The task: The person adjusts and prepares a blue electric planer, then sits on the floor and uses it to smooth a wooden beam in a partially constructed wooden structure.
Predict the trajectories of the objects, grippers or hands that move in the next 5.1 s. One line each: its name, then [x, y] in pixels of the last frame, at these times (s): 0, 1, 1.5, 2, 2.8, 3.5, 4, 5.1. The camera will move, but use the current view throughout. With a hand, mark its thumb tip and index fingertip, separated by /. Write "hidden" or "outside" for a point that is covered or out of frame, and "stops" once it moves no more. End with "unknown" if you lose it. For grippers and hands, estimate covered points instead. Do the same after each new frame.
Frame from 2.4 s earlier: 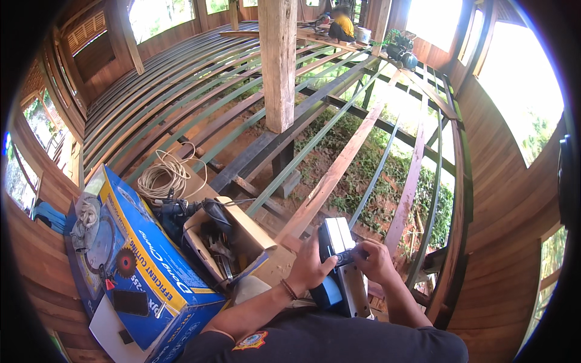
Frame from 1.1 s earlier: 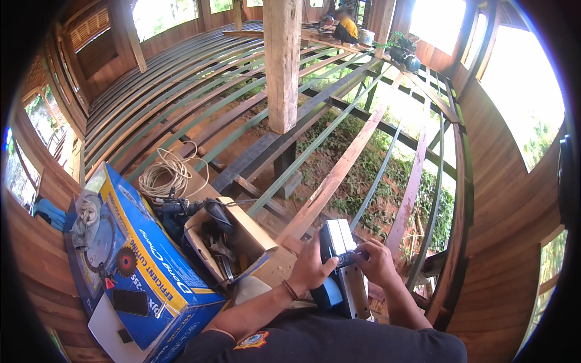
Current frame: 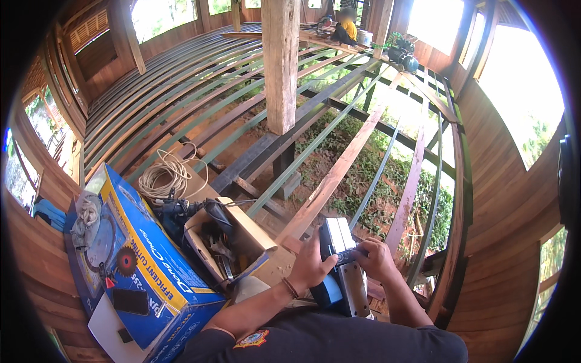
left hand: [335, 255]/[320, 225] [336, 257]/[319, 226] [336, 257]/[318, 227] [337, 258]/[319, 226] [338, 256]/[321, 225] [331, 259]/[320, 232] [325, 267]/[316, 230] [324, 270]/[317, 231]
right hand: [355, 253]/[357, 251] [355, 255]/[357, 253] [353, 256]/[356, 252] [355, 255]/[356, 253] [354, 253]/[357, 251] [359, 241]/[362, 240] [354, 254]/[346, 257] [357, 261]/[348, 258]

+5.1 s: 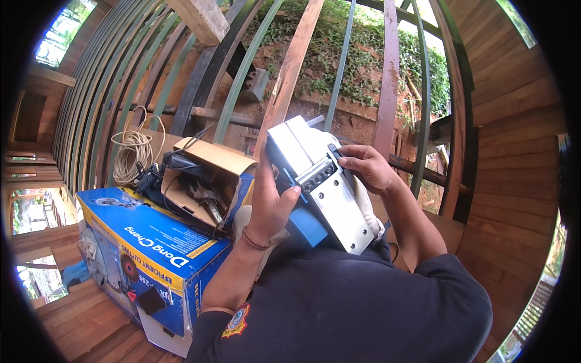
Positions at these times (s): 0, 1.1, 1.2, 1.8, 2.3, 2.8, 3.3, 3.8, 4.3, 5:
blue electric planer: [318, 183] [323, 195] [321, 197] [326, 207] [306, 189] [309, 188] [313, 187] [314, 185] [315, 185] [320, 177]
small metal T-handle socket wrench: [170, 299] [170, 299] [170, 299] [171, 287] [300, 168] [306, 186] [304, 182] [302, 189] [309, 187] [318, 177]
left hand: [294, 190]/[269, 142] [314, 166]/[276, 133] [313, 166]/[280, 134] [306, 178]/[271, 144] [293, 181]/[253, 142] unknown
right hand: [339, 160]/[329, 157] [205, 221]/[179, 226] [194, 247]/[166, 258] [185, 282]/[181, 282] [330, 158]/[330, 153] [338, 181]/[326, 180] [332, 184]/[324, 178] [327, 182]/[311, 170] [318, 176]/[311, 153] [332, 167]/[322, 126]

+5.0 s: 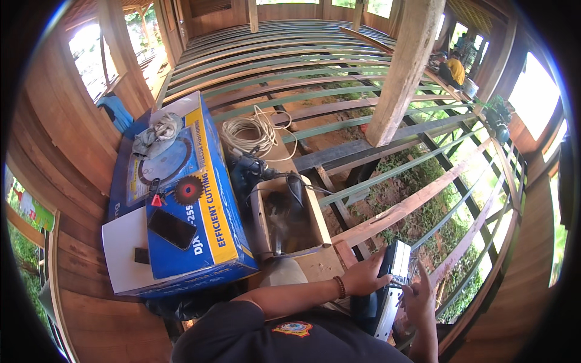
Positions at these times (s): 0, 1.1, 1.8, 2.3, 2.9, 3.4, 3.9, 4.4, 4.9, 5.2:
small metal T-handle socket wrench: [402, 287] [403, 282] [403, 282] [405, 284] [405, 284] [405, 291] [398, 296] [398, 293] [403, 299] [409, 300]
left hand: [389, 276]/[382, 243] [387, 277]/[380, 245] [386, 286]/[383, 242] [385, 288]/[383, 243] [386, 287]/[381, 243] [386, 290]/[383, 243] [384, 290]/[382, 245] stops
right hand: [405, 289]/[417, 265] [405, 295]/[406, 283] [399, 290]/[402, 294] [405, 296]/[406, 284] [408, 299]/[407, 282] [400, 292]/[406, 284] [394, 295]/[396, 289] [394, 292]/[395, 291] [397, 297]/[400, 291] [405, 298]/[406, 296]

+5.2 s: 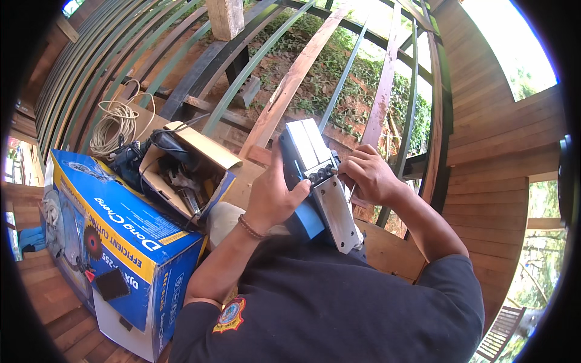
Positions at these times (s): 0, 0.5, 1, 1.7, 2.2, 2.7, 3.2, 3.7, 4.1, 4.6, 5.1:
blue electric planer: [317, 185] [319, 184] [316, 183] [305, 182] [303, 183] [307, 183] [310, 185] [325, 188] [328, 189] stops
small metal T-handle socket wrench: [348, 184] [338, 166] [326, 168] [318, 169] [320, 170] [324, 168] [329, 165] [351, 188] [342, 174] [334, 177] [339, 180]
left hand: [305, 182]/[273, 134] [305, 183]/[274, 133] [304, 181]/[273, 133] [298, 178]/[278, 143] [290, 177]/[277, 134] [297, 175]/[285, 132] [303, 176]/[288, 141] [320, 189]/[300, 147] [323, 186]/[304, 147] [324, 186]/[302, 143] [329, 188]/[302, 141]
right hand: [346, 176]/[345, 174] [344, 182]/[343, 178] [335, 169]/[335, 162] [319, 171]/[323, 161] [323, 183]/[328, 165] [330, 180]/[333, 169] [328, 185]/[327, 168] [353, 189]/[352, 181] [353, 184]/[354, 181] [344, 188]/[351, 180] [344, 189]/[351, 182]

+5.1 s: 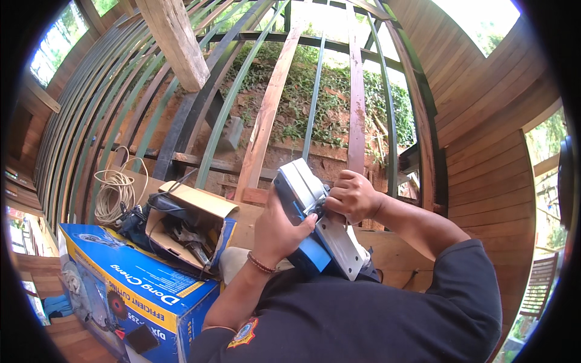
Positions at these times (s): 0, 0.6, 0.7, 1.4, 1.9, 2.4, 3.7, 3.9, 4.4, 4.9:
blue electric planer: [316, 219] [312, 217] [312, 217] [313, 220] [313, 221] [307, 224] [303, 221] [301, 219] [305, 220] [319, 220]
small metal T-handle socket wrench: [324, 205] [333, 218] [330, 211] [318, 206] [323, 207] [316, 197] [302, 208] [308, 203] [313, 207] [342, 213]
left hand: [314, 217]/[279, 179] [309, 219]/[275, 185] [307, 218]/[275, 184] [306, 220]/[278, 183] [308, 222]/[279, 186] [296, 222]/[274, 193] [294, 218]/[273, 181] [293, 216]/[275, 181] [297, 220]/[279, 181] [312, 222]/[282, 181]
right hand: [332, 212]/[336, 204] [324, 206]/[339, 209] [326, 207]/[335, 205] [333, 208]/[333, 207] [322, 208]/[325, 207] [318, 198]/[313, 172] [295, 198]/[306, 203] [302, 203]/[314, 206] [307, 209]/[318, 206] [346, 211]/[339, 207]

